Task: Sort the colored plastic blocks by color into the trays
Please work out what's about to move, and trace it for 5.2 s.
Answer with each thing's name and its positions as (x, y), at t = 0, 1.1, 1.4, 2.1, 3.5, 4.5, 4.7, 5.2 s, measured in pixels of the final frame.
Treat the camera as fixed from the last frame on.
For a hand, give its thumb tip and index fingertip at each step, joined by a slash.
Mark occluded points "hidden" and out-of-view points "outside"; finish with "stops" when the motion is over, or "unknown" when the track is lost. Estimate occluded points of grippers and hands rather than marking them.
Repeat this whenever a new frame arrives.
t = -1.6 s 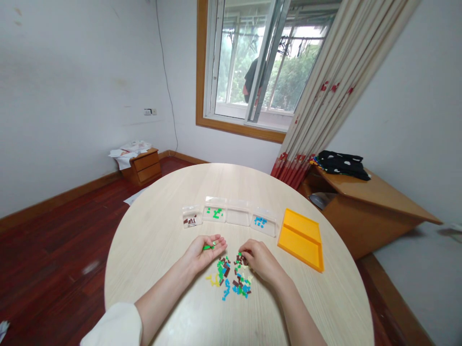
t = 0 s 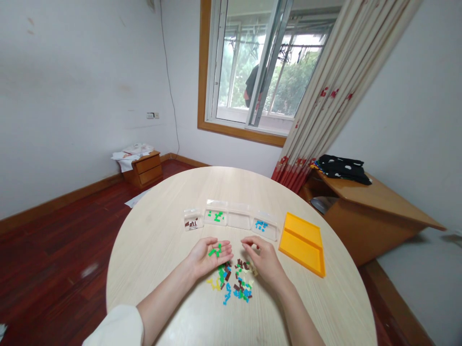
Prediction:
clear plastic tray with green blocks: (216, 216) (216, 216) (216, 216) (216, 216) (215, 234) (210, 240) (217, 238) (216, 232)
handful of small green blocks: (216, 251) (209, 248) (209, 248) (215, 251) (196, 232) (206, 238) hidden hidden
left hand: (219, 242)/(225, 240) (216, 240)/(212, 239) (215, 240)/(212, 238) (219, 241)/(224, 239) (200, 224)/(198, 220) (198, 218)/(202, 222) (202, 221)/(205, 224) (220, 246)/(226, 247)
right hand: (245, 246)/(239, 245) (252, 267)/(249, 269) (253, 266)/(249, 268) (237, 245)/(232, 245) (228, 239)/(225, 243) (224, 248)/(221, 253) (233, 244)/(229, 248) (233, 244)/(227, 240)

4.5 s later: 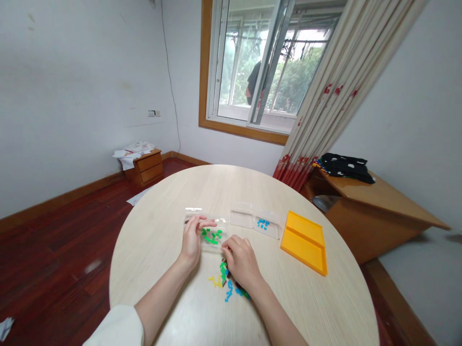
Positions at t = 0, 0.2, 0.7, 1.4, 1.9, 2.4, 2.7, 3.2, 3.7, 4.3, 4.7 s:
clear plastic tray with green blocks: (212, 237) (219, 236) (218, 229) (214, 219) stops
handful of small brown blocks: hidden hidden hidden (244, 262) (244, 262) (240, 261) (242, 259) (227, 253) (216, 246) (217, 246) (224, 249)
left hand: (200, 216)/(204, 220) (204, 219)/(207, 221) (221, 244)/(227, 245) (217, 237)/(221, 232) (221, 238)/(225, 239) (217, 233)/(217, 233) (218, 236)/(216, 235) (223, 240)/(232, 241) (218, 241)/(217, 234) (217, 239)/(217, 234) (223, 239)/(230, 240)
right hand: (226, 246)/(223, 251) (234, 242)/(231, 245) (235, 242)/(228, 238) (246, 251)/(240, 254) (248, 257)/(239, 260) (244, 259)/(236, 260) (246, 257)/(239, 262) (237, 246)/(230, 245) (245, 254)/(239, 257) (238, 256)/(232, 259) (236, 244)/(229, 239)

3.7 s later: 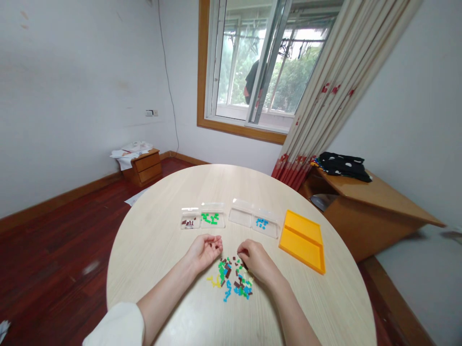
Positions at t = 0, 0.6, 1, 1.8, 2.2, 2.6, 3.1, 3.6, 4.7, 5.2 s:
left hand: (216, 240)/(215, 234) (215, 239)/(215, 234) (221, 239)/(229, 239) (216, 239)/(217, 234) (215, 239)/(216, 234) (216, 239)/(219, 234) (220, 242)/(226, 239) (218, 241)/(223, 235) stops
right hand: (243, 254)/(237, 256) (236, 255)/(230, 258) (235, 243)/(228, 239) (250, 262)/(240, 263) (248, 259)/(240, 260) (248, 252)/(241, 253) (245, 240)/(239, 237) (254, 260)/(248, 262) (247, 262)/(240, 266) (249, 257)/(244, 263)

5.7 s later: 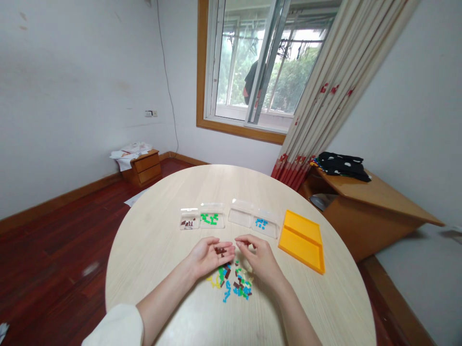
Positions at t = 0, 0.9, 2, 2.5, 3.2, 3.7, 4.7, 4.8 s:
handful of small brown blocks: (220, 251) (213, 246) (211, 244) (210, 244) (219, 250) (209, 244) (212, 244) (209, 242)
left hand: (221, 242)/(230, 242) (216, 241)/(216, 235) (213, 239)/(215, 233) (213, 239)/(214, 232) (219, 241)/(224, 238) (214, 238)/(212, 235) (214, 239)/(216, 233) (212, 238)/(213, 231)
right hand: (239, 242)/(233, 243) (241, 259)/(236, 266) (240, 263)/(236, 269) (237, 259)/(235, 263) (232, 242)/(227, 240) (232, 262)/(227, 265) (233, 243)/(229, 245) (229, 252)/(225, 254)

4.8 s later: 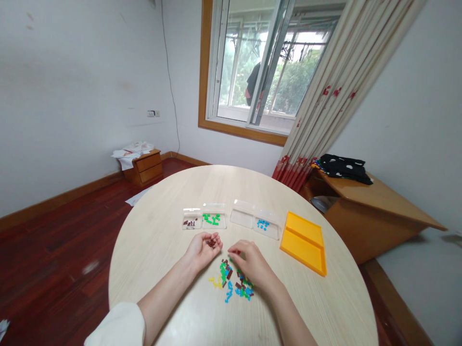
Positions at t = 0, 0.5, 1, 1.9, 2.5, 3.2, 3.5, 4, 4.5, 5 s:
right hand: (231, 253)/(227, 254) (228, 260)/(223, 263) (232, 256)/(225, 259) (236, 254)/(232, 255) (235, 253)/(233, 256) (231, 251)/(227, 254) (225, 259)/(220, 264) (230, 256)/(225, 257) (231, 256)/(228, 257) (229, 258)/(225, 258)

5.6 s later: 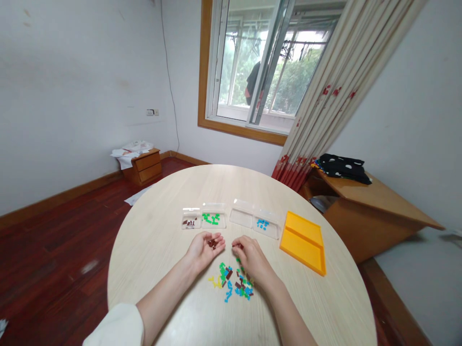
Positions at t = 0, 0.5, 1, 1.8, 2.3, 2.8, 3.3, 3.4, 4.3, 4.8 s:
handful of small brown blocks: (212, 243) (219, 247) (185, 221) (184, 220) (189, 221) stops
left hand: (214, 237)/(217, 232) (219, 240)/(221, 236) (187, 216)/(185, 212) (180, 210)/(179, 210) (180, 211)/(176, 207) (181, 210)/(175, 205) (178, 213)/(174, 212) (181, 214)/(178, 214) (218, 234)/(227, 239) (212, 236)/(211, 230)
right hand: (236, 247)/(232, 249) (235, 242)/(229, 241) (234, 243)/(228, 241) (232, 244)/(226, 244) (231, 245)/(226, 245) (232, 245)/(226, 244) (234, 256)/(228, 260) (233, 259)/(229, 264) (232, 248)/(228, 250) (235, 275)/(229, 272)

